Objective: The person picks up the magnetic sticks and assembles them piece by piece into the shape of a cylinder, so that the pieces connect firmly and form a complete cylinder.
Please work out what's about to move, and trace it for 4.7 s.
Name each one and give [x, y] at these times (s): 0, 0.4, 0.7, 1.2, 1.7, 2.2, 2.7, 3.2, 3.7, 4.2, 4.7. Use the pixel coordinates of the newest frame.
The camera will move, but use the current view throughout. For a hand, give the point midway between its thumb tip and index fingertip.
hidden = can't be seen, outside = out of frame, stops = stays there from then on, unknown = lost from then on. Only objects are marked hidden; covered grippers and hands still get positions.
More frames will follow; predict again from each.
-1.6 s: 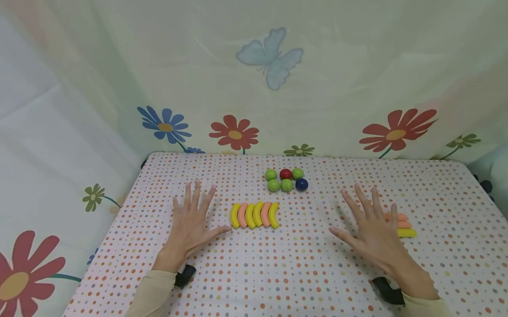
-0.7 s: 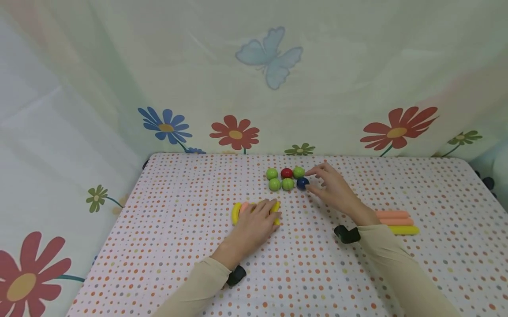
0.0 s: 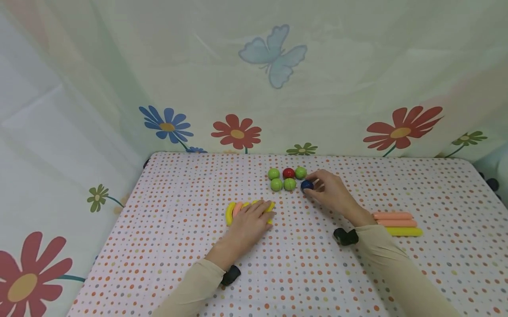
dark blue magnetic ball: [306, 186] [308, 189] [308, 190] [297, 197] [289, 210] [288, 213] [325, 216] [341, 221] [335, 216] [327, 213] [324, 215]
yellow curved magnetic stick: [269, 210] [258, 209] [259, 206] [269, 212] [273, 212] [275, 213] [304, 213] [319, 217] [314, 212] [306, 207] [304, 206]
yellow curved magnetic stick: [245, 205] [234, 207] [235, 213] stops
pink curved magnetic stick: [237, 210] [226, 209] [227, 214] stops
yellow curved magnetic stick: [229, 214] [218, 214] stops
green magnetic ball: [276, 185] [276, 185] [276, 185] [276, 185] [276, 185] [276, 185] [277, 185] [277, 192] [273, 206] [280, 213] [290, 211]
left hand: [284, 220] [273, 219] [275, 214] [276, 213] [283, 215] [285, 215] [288, 190] [288, 191] [287, 208] [294, 214] [303, 214]
right hand: [318, 186] [317, 189] [317, 191] [306, 201] [297, 213] [296, 217] [329, 219] [345, 224] [341, 219] [332, 216] [330, 216]

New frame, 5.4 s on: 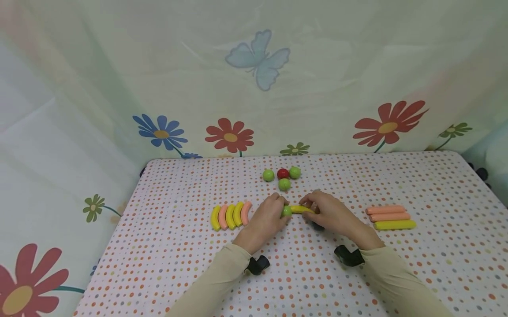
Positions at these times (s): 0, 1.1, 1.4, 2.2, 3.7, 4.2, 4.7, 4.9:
dark blue magnetic ball: [317, 225] [339, 234] [338, 235] [315, 229] [315, 230] [335, 237] [349, 249] [347, 248]
yellow curved magnetic stick: [302, 210] [327, 212] [327, 212] [302, 209] [297, 208] [322, 213] [342, 223] [340, 222]
pink curved magnetic stick: [245, 212] [252, 208] [253, 207] [274, 210] [275, 210] [289, 212] [307, 214] [306, 212]
green magnetic ball: [287, 211] [311, 206] [311, 207] [286, 207] [286, 207] [307, 210] [326, 215] [325, 213]
left hand: [300, 212] [266, 207] [262, 209] [284, 214] [284, 213] [290, 193] [296, 188] [293, 193]
right hand: [312, 211] [337, 214] [336, 214] [310, 209] [298, 207] [327, 214] [348, 222] [347, 220]

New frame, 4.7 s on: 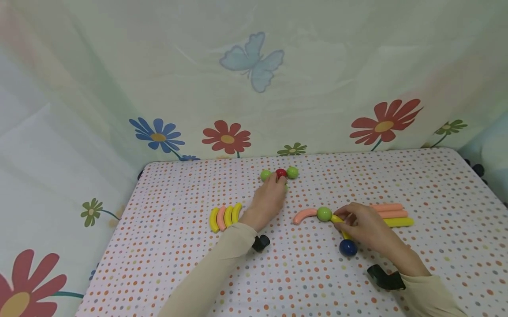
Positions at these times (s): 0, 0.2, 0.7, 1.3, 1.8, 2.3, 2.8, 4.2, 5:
dark blue magnetic ball: [348, 247] [346, 247] [329, 238] [318, 237] [314, 242] [314, 242] [315, 242] [309, 245] [291, 242]
yellow curved magnetic stick: [340, 222] [338, 221] [328, 219] [320, 217] [320, 222] [320, 228] [321, 229] [321, 234] [305, 241]
pink curved magnetic stick: [305, 214] [304, 212] [295, 201] [290, 199] [290, 200] [291, 201] [291, 202] [297, 203] [298, 204]
yellow curved magnetic stick: [236, 214] [236, 214] [236, 214] [236, 214] [236, 214] [236, 214] [247, 210] [268, 211] [269, 212]
green magnetic ball: [324, 214] [323, 212] [314, 205] [308, 204] [309, 207] [308, 207] [308, 207] [313, 212] [313, 213]
green magnetic ball: [285, 188] [282, 194] [275, 204] [278, 207] [277, 206] [275, 207] [275, 207] [280, 206] [281, 205]
left hand: [294, 188] [290, 194] [284, 205] [288, 208] [289, 208] [284, 207] [256, 209] [281, 212] [285, 209]
right hand: [346, 221] [345, 219] [334, 212] [328, 212] [327, 217] [313, 205] [309, 206] [320, 215] [301, 244]

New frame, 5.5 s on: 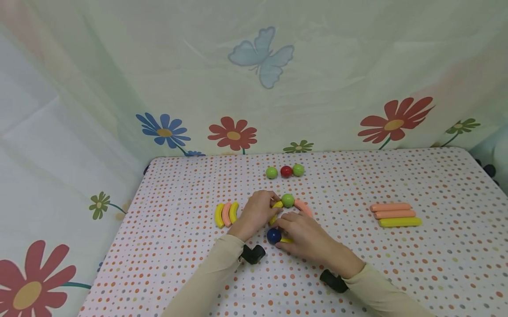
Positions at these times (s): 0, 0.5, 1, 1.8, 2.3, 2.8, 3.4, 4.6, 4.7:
green magnetic ball: [316, 217] [313, 224] [310, 231] stops
pink straight magnetic stick: [391, 207] [391, 207] [391, 207] [391, 207] [391, 207] [391, 207] hidden [309, 187] [300, 187]
right hand: [287, 236] [286, 232] [296, 202] [297, 206] [317, 234] [320, 237] [370, 213] [321, 192] [311, 193]

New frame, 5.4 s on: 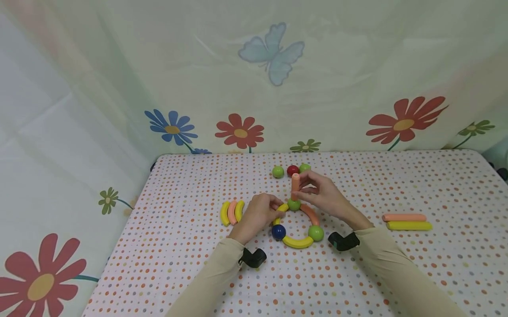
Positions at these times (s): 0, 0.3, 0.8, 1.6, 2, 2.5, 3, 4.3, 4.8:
pink straight magnetic stick: [405, 217] [405, 217] [405, 217] [402, 217] [399, 211] [357, 214] [318, 216] [322, 224] [322, 224]
right hand: [305, 188] [304, 192] [305, 195] [406, 213] [410, 212] [362, 215] [329, 217] [339, 220] [401, 225]

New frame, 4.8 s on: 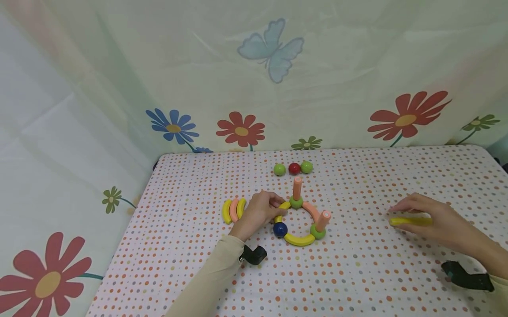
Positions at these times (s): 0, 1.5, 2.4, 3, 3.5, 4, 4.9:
green magnetic ball: [306, 166] [306, 166] [306, 166] [306, 166] [306, 166] [306, 166] [314, 178]
yellow straight magnetic stick: [411, 222] [271, 190] [277, 219] stops
right hand: [404, 221] [284, 195] [288, 221] [289, 221] [308, 221] [328, 165] [321, 179]

